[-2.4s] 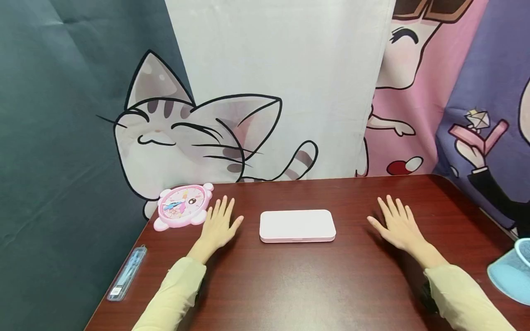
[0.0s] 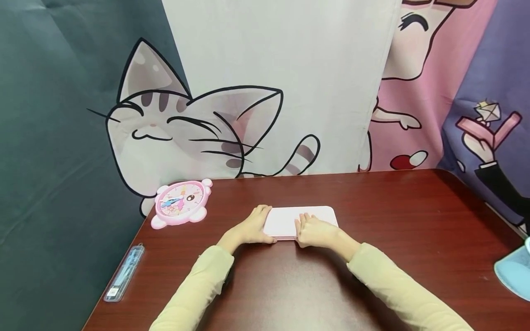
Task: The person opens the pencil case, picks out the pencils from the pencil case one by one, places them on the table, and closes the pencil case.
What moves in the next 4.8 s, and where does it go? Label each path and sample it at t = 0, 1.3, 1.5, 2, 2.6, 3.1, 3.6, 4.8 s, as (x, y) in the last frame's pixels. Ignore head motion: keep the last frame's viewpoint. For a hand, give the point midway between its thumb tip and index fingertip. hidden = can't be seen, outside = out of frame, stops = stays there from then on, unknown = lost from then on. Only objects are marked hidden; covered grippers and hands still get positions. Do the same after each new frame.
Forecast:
dark blue pencil: hidden hidden hidden hidden (298, 214) (299, 216) (306, 206) (363, 206)
left hand: (273, 224) (266, 205) (267, 204) (267, 203) (267, 212) (268, 214) unknown
right hand: (298, 227) (328, 196) (330, 186) (332, 202) (323, 216) (322, 216) (336, 206) (390, 208)

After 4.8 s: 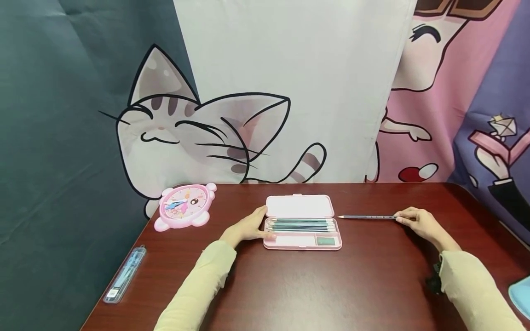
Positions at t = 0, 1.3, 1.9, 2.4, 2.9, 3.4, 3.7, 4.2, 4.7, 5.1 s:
teal pencil: hidden (300, 221) (302, 220) (302, 221) (318, 216) (359, 213) (370, 216) stops
right hand: (397, 220) (367, 211) (327, 226) (330, 223) (348, 217) (388, 216) (402, 220) (398, 225) (396, 224) (395, 221)

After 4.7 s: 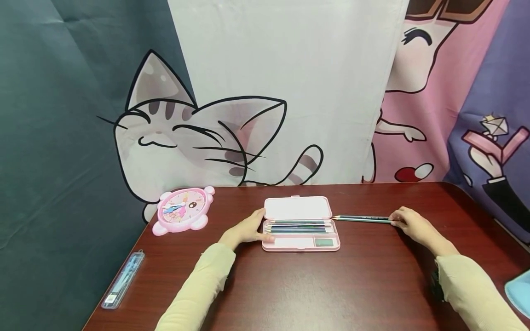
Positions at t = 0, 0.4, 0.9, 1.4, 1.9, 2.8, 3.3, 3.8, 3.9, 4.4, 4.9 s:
blue striped pencil: hidden hidden hidden (299, 223) (299, 225) (303, 219) (339, 212) (366, 219) stops
right hand: (393, 224) (392, 221) (355, 218) (326, 224) (321, 230) (333, 219) (366, 213) (396, 222) (396, 224) (391, 226) (379, 221)

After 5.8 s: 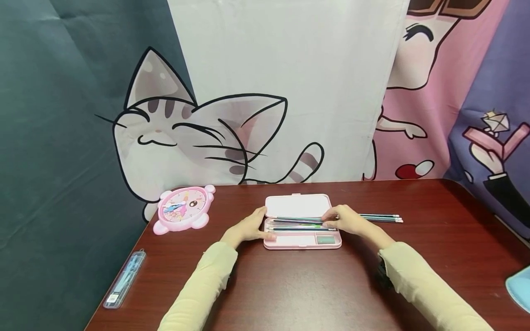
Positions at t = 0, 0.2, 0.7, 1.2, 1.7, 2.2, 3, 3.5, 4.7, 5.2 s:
blue striped pencil: (301, 219) (301, 219) (302, 222) (336, 211) (368, 220) (370, 221) stops
right hand: (323, 225) (322, 227) (325, 225) (362, 214) (397, 224) (396, 226) (366, 217) (328, 222) (322, 227) (328, 222)

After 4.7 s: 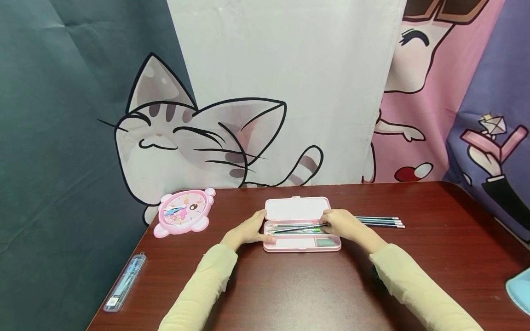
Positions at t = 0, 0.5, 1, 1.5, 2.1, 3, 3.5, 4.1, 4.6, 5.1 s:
dark blue pencil: (300, 228) (305, 225) (329, 220) (358, 222) (369, 227) stops
right hand: (322, 229) (328, 224) (353, 223) (385, 224) (398, 231) (395, 228) (395, 229) (390, 226) (337, 220) (321, 227)

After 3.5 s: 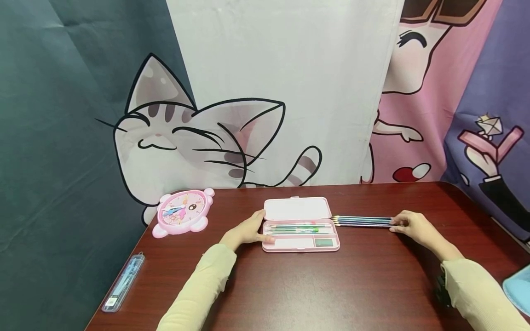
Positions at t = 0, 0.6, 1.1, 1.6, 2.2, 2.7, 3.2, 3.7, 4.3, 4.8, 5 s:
teal pencil: hidden (298, 227) (298, 227) (298, 226) (301, 224) (328, 217) (361, 220) (368, 229) stops
right hand: (393, 228) (388, 226) (335, 220) (320, 227) (326, 222) (349, 218) (384, 222) (392, 231) (391, 233) (359, 224) (340, 225)

